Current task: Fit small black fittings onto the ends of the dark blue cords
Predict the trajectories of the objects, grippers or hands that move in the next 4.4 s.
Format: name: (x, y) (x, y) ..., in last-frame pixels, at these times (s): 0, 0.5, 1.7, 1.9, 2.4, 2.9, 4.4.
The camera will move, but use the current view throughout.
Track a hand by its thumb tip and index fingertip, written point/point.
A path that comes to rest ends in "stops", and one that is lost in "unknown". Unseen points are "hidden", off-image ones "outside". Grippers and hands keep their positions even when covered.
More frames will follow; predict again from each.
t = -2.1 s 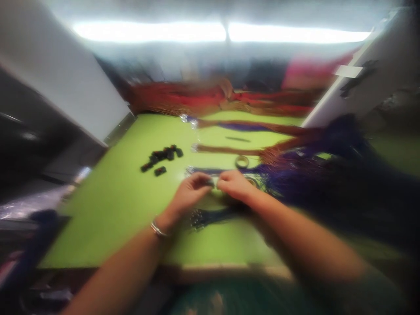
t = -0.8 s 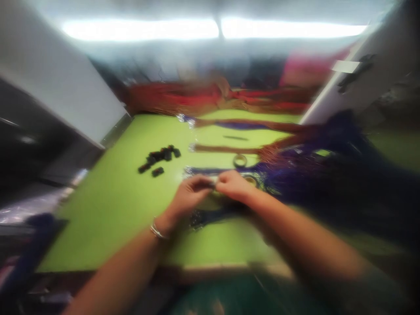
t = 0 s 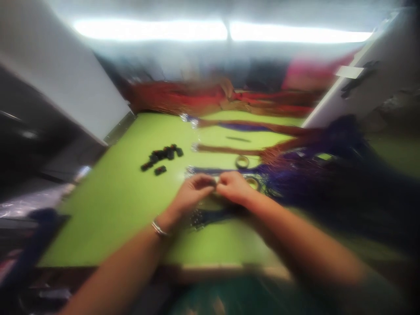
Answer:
small black connector: (214, 186) (209, 181) (209, 181) (209, 181) (212, 182) (213, 184) (206, 178)
thin brown wire: hidden (212, 148) (218, 176) (217, 176) (217, 179) (219, 179) hidden
left hand: (216, 189)/(215, 181) (210, 184)/(211, 176) (210, 183)/(210, 175) (210, 183)/(210, 175) (213, 187)/(213, 178) (213, 187)/(213, 179) (221, 210)/(231, 191)
right hand: (220, 188)/(221, 192) (214, 151)/(214, 151) (221, 178)/(219, 182) (221, 178)/(218, 182) (220, 181)/(219, 186) (222, 182)/(221, 186) (257, 184)/(248, 166)

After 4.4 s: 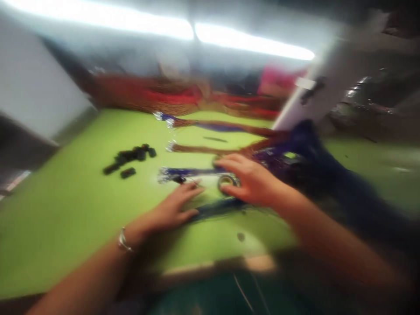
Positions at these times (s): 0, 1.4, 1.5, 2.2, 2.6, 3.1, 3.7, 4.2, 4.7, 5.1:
small black connector: (128, 172) hidden hidden (137, 172) (166, 183) (181, 188) (183, 188) (182, 189) (183, 190) (181, 194)
thin dark blue wire: hidden hidden (203, 186) (189, 185) (193, 187) (193, 188) (193, 188) (193, 188) (191, 190) (190, 192)
left hand: (196, 211)/(206, 191) (149, 166)/(156, 164) (122, 159)/(129, 159) (139, 173)/(142, 170) (167, 181)/(171, 173) (182, 188)/(189, 179) (183, 189)/(190, 182) (183, 188)/(188, 182) (186, 190)/(188, 186) (188, 197)/(190, 193)

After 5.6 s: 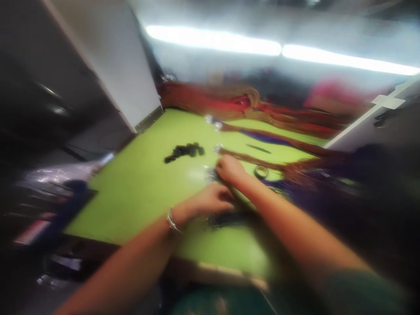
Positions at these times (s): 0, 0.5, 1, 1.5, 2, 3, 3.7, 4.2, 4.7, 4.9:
small black connector: (231, 199) (231, 190) (231, 189) (231, 189) (233, 189) (233, 190) (233, 191) (232, 186) stops
thin blue wire: (217, 172) (237, 177) (240, 187) (240, 187) (239, 188) (236, 189) (237, 189) (245, 189) stops
thin brown wire: hidden hidden hidden hidden hidden hidden hidden (239, 153) (237, 140) (239, 157)
left hand: (235, 208)/(237, 205) (234, 192)/(236, 185) (231, 190)/(232, 181) (231, 190)/(232, 181) (236, 193)/(236, 185) (236, 193)/(235, 185) (236, 194)/(236, 187) (234, 189)/(234, 182) stops
right hand: (220, 168)/(219, 171) (242, 175)/(238, 179) (243, 190)/(242, 196) (243, 191)/(245, 198) (241, 191)/(243, 198) (237, 193)/(238, 199) (237, 194)/(237, 199) (240, 152)/(238, 152) (238, 143)/(236, 146) (241, 158)/(238, 162)

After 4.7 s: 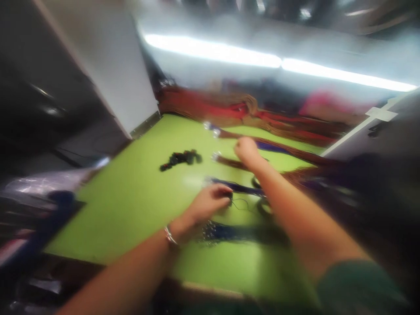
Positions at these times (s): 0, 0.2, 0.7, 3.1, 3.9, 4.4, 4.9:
pile of black connectors: (181, 158) (181, 158) (181, 158) (181, 158) (185, 157) (189, 158) (176, 182)
thin brown wire: (236, 148) (238, 166) (241, 191) hidden hidden hidden hidden
left hand: (232, 201)/(231, 193) (232, 200)/(231, 193) (233, 199)/(232, 189) (200, 210)/(208, 208) (174, 150)/(175, 149) (208, 163)/(206, 157) (200, 190)/(204, 177)
right hand: (237, 152)/(234, 154) (240, 168)/(237, 171) (244, 193)/(241, 196) (298, 213)/(290, 213) (221, 233)/(223, 238) (218, 237)/(219, 240) (228, 220)/(223, 222)

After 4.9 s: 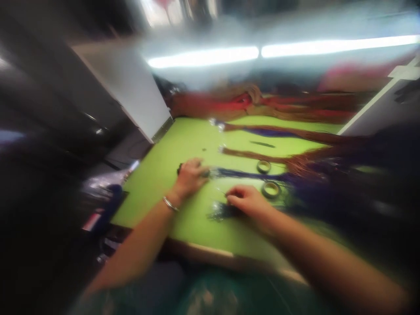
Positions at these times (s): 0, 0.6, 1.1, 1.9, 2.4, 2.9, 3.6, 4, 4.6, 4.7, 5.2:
small black connector: hidden (207, 174) (225, 187) (230, 189) (229, 193) (229, 194) (230, 198) (225, 188) (225, 187) (225, 188) (225, 183)
thin dark blue wire: (226, 199) (235, 188) (234, 188) (234, 190) (233, 192) (233, 193) (236, 193) (238, 193) (238, 193) hidden hidden
left hand: (209, 177)/(211, 166) (209, 172)/(211, 165) (226, 187)/(228, 179) (230, 192)/(232, 184) (229, 192)/(232, 185) (230, 194)/(234, 188) (228, 201)/(233, 196) (225, 188)/(220, 170) (226, 187)/(217, 168) (226, 187)/(218, 167) (227, 185)/(228, 179)
right hand: (230, 198)/(227, 200) (235, 187)/(238, 194) (237, 188)/(239, 194) (235, 191)/(238, 198) (234, 196)/(239, 202) (234, 195)/(238, 201) (234, 173)/(235, 176) (239, 166)/(237, 169) (234, 167)/(232, 170) (231, 167)/(228, 169) (236, 177)/(234, 182)

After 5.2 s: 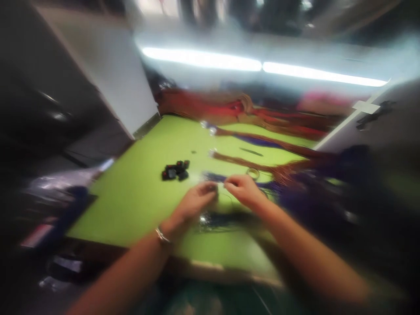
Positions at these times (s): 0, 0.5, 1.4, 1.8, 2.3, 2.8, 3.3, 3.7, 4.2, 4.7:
small black connector: (215, 191) (218, 193) (219, 194) (219, 194) (219, 194) (221, 196) (221, 191) (229, 190) (224, 191) (225, 191)
thin blue wire: (224, 184) (228, 188) (228, 193) (225, 193) (226, 192) (225, 194) (226, 185) hidden hidden hidden
left hand: (217, 194)/(218, 186) (220, 193)/(220, 186) (220, 195)/(220, 187) (222, 195)/(221, 189) (220, 195)/(223, 190) (222, 196)/(224, 191) (223, 192)/(224, 187) (234, 189)/(233, 184) (228, 190)/(228, 186) (228, 191)/(228, 186)
right hand: (226, 185)/(224, 190) (230, 191)/(228, 195) (230, 192)/(231, 197) (229, 193)/(229, 200) (227, 193)/(227, 197) (228, 194)/(229, 200) (229, 184)/(228, 186) (224, 159)/(223, 161) (224, 156)/(224, 159) (221, 158)/(223, 160)

